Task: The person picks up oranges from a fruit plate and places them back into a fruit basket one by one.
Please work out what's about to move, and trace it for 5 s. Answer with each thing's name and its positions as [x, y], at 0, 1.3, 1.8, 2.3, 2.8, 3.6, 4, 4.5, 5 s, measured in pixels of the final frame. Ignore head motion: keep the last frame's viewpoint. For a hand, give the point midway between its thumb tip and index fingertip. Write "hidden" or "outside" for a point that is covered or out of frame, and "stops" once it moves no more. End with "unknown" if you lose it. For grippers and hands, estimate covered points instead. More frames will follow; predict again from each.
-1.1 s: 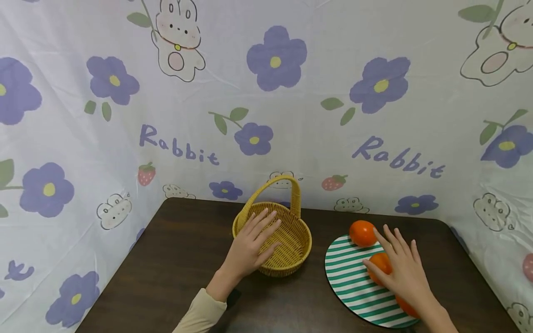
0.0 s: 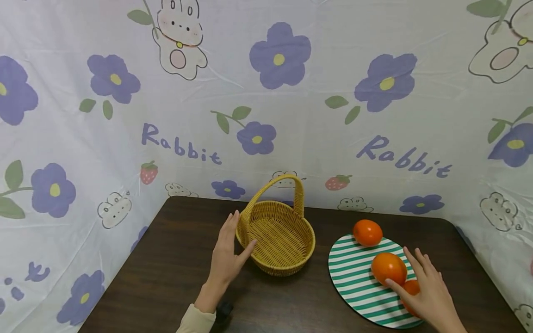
orange: [414, 297] [416, 297] [417, 298] [417, 295] [407, 282] [384, 270] [377, 262] [366, 255] [357, 247]
left hand: [253, 222] [256, 235] stops
right hand: [388, 252] [401, 276] [401, 279] [400, 275] [390, 263] [368, 253] [362, 248] [353, 241] [344, 235]

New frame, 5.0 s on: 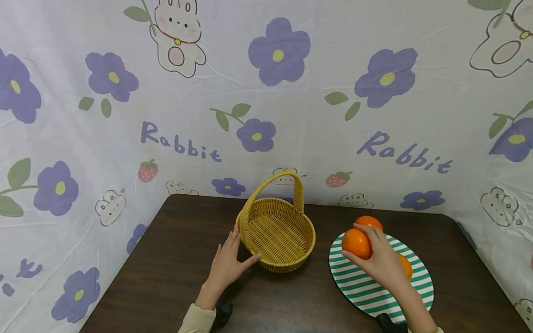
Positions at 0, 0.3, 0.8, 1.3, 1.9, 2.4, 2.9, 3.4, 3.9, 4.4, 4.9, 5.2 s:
orange: [357, 244] [352, 242] [343, 239] [332, 236] [319, 233] [308, 228] [301, 225] [295, 224] [290, 225] [287, 226] [285, 225] [282, 225]
right hand: [345, 232] [340, 230] [332, 227] [323, 225] [310, 224] [301, 219] [295, 216] [289, 216] [285, 218] [283, 218] stops

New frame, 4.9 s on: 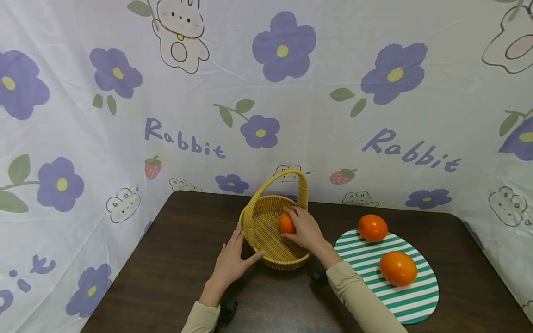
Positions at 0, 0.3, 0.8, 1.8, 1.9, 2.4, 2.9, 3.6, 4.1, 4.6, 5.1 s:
right hand: [285, 217] [284, 218] [288, 216] [306, 216] [308, 216] [319, 218] [331, 222] [353, 229] [368, 233] [379, 242] [382, 247]

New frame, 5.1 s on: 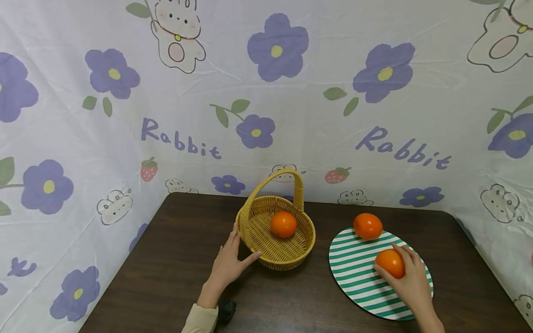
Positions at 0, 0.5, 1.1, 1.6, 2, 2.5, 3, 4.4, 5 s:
orange: [391, 265] [389, 263] [375, 252] [359, 246] [349, 241] [337, 236] [326, 232] [283, 237] [270, 237]
right hand: [378, 245] [377, 245] [364, 237] [348, 232] [338, 229] [328, 224] [317, 222] [278, 227] [267, 229]

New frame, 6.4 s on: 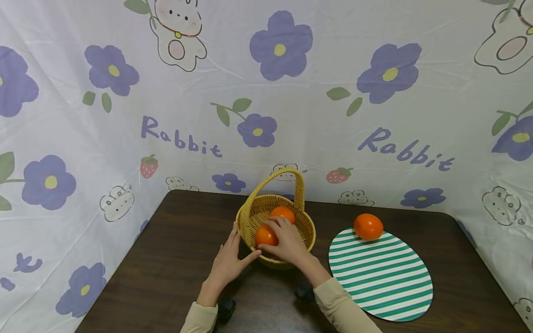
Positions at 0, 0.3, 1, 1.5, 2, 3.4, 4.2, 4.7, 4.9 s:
right hand: [265, 228] [270, 226] [282, 224] [289, 223] [299, 223] [349, 221] [361, 219] [359, 218] [356, 218]

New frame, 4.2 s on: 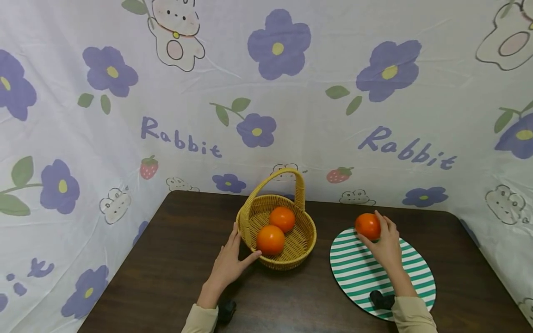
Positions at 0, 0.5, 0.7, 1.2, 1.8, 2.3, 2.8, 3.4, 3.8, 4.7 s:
orange: [369, 227] [367, 226] [364, 225] [353, 220] [335, 217] [320, 219] [310, 223] [304, 225] [300, 228] [297, 231]
right hand: [362, 219] [360, 218] [357, 217] [348, 213] [331, 212] [318, 214] [309, 217] [303, 219] [299, 221] [295, 225]

